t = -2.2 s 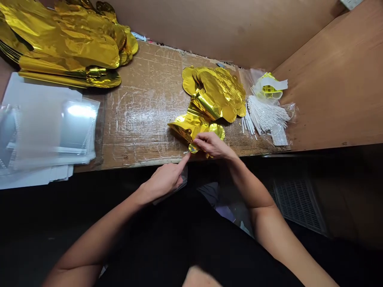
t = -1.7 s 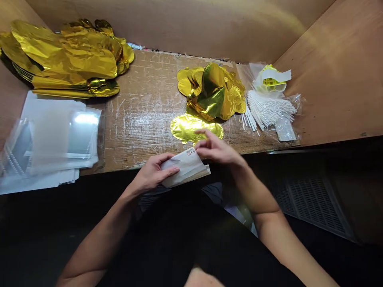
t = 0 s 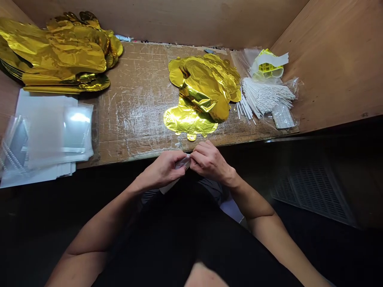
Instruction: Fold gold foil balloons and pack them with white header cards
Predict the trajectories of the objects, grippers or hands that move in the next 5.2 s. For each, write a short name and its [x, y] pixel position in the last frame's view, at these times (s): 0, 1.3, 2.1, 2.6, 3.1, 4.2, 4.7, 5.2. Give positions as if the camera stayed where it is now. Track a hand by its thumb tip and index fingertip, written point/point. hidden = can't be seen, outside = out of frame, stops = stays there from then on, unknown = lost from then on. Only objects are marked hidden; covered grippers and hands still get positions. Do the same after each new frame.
packaged balloon with white card: [178, 173] [179, 172] [189, 171] hidden hidden hidden hidden hidden
left hand: [184, 167]/[180, 170] [179, 177]/[194, 162] [182, 175]/[194, 166] unknown
right hand: [191, 157]/[194, 163] [193, 131]/[197, 136] [196, 122]/[199, 129] [203, 141]/[206, 149] [199, 119]/[199, 122] [205, 129]/[205, 120] [214, 125]/[210, 125] [212, 126]/[209, 124]

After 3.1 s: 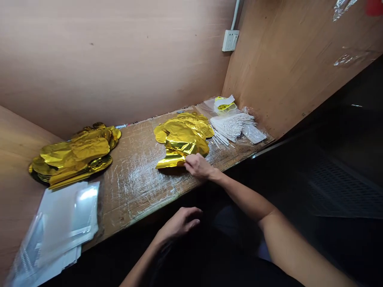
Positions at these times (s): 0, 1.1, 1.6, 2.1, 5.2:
stack of gold foil balloons: [183, 140] [184, 147] [185, 143] [185, 144] [172, 159]
left hand: [198, 222]/[202, 214] [188, 128]/[182, 127] [186, 133]/[182, 129] [189, 129]/[185, 125] unknown
right hand: [185, 162]/[187, 164] [195, 167]/[192, 160] [201, 161]/[198, 162] [200, 163]/[197, 162] [192, 177]/[186, 173]

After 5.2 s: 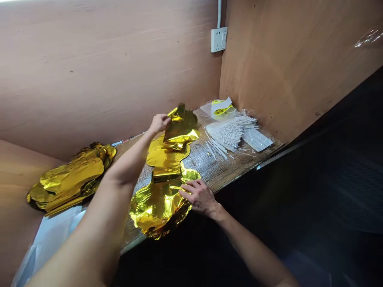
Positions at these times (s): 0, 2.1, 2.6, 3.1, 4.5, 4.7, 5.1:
stack of gold foil balloons: [166, 175] [157, 175] [156, 165] stops
bunch of white straws: hidden hidden hidden hidden [255, 121] [228, 128] [198, 144]

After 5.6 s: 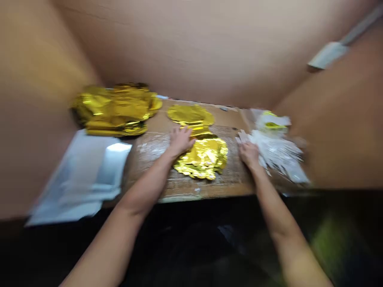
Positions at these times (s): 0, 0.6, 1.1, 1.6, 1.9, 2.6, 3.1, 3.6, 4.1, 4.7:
stack of clear plastic bags: [96, 169] [96, 169] [98, 168] [120, 158] [148, 165] [147, 168] [149, 167] [157, 168] stops
stack of white header cards: [67, 203] [67, 203] [67, 203] [67, 203] [67, 203] [84, 178] [81, 183] [88, 177] [106, 174] [141, 187]
left hand: [194, 140]/[192, 130] [193, 133]/[189, 126] [103, 178]/[47, 176] [121, 169]/[104, 158] [148, 171]/[121, 156] [84, 189]/[87, 181] [157, 167]/[143, 164] [81, 230]/[87, 191] [112, 206]/[130, 182] [196, 198]/[211, 185]

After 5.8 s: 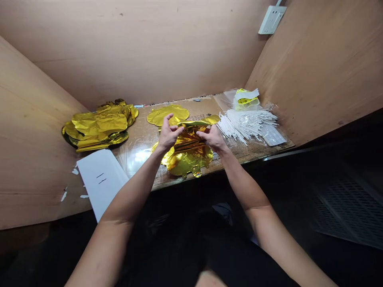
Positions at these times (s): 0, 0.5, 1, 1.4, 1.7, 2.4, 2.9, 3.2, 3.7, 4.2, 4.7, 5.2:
gold foil balloon: [191, 140] [195, 103] [191, 50] [192, 165] [198, 158] [192, 148] [191, 161] [191, 167] [184, 170] [188, 193] [180, 192] [168, 198]
gold foil balloon: [189, 163] [189, 163] [197, 125] [204, 123] stops
left hand: [186, 128]/[176, 117] [186, 82]/[183, 79] [163, 11]/[161, 25] [184, 162]/[188, 163] [186, 136]/[183, 138] [186, 172]/[193, 169] [185, 164]/[184, 163] [188, 183]/[195, 174] [180, 176]/[182, 173] [176, 184]/[178, 186] [179, 196]/[179, 189] outside/[178, 286]
right hand: [196, 129]/[200, 122] [198, 68]/[200, 65] [185, 129]/[187, 123] [218, 154]/[218, 141] [200, 153]/[204, 133] [205, 167]/[200, 169] [201, 162]/[202, 165] [198, 174]/[199, 167] [187, 168]/[190, 174] [187, 176]/[189, 178] [182, 193]/[180, 189] [171, 194]/[174, 194]

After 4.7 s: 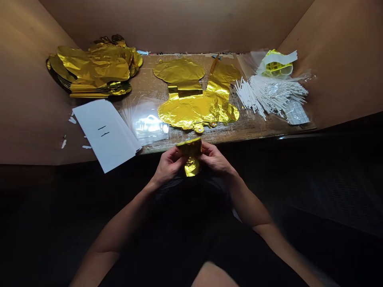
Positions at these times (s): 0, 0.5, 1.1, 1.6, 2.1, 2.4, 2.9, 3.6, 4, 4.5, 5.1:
gold foil balloon: [191, 155] [180, 158] [173, 164] [159, 162] hidden hidden hidden hidden hidden hidden hidden
white printed header card: hidden hidden [101, 134] [127, 138] [204, 182] [203, 178] [194, 163] [183, 130] [183, 149] [186, 161] [188, 152]
single white straw: hidden hidden hidden hidden hidden hidden [248, 104] [234, 95] [199, 143] hidden hidden
left hand: [189, 158]/[188, 152] [181, 240]/[195, 231] [98, 147]/[86, 148] [129, 166]/[142, 161] [194, 183]/[189, 176] [200, 170]/[194, 171] [197, 156]/[188, 150] [182, 122]/[179, 119] [178, 139]/[172, 135] [183, 153]/[177, 150] [136, 119]/[124, 116]
right hand: [194, 156]/[190, 152] [183, 153]/[185, 155] [178, 158]/[180, 160] [163, 156]/[171, 158] [202, 174]/[199, 170] [207, 172]/[202, 171] [240, 110]/[235, 118] [231, 110]/[231, 116] [198, 147]/[205, 151] [192, 158]/[187, 159] [195, 150]/[189, 150]

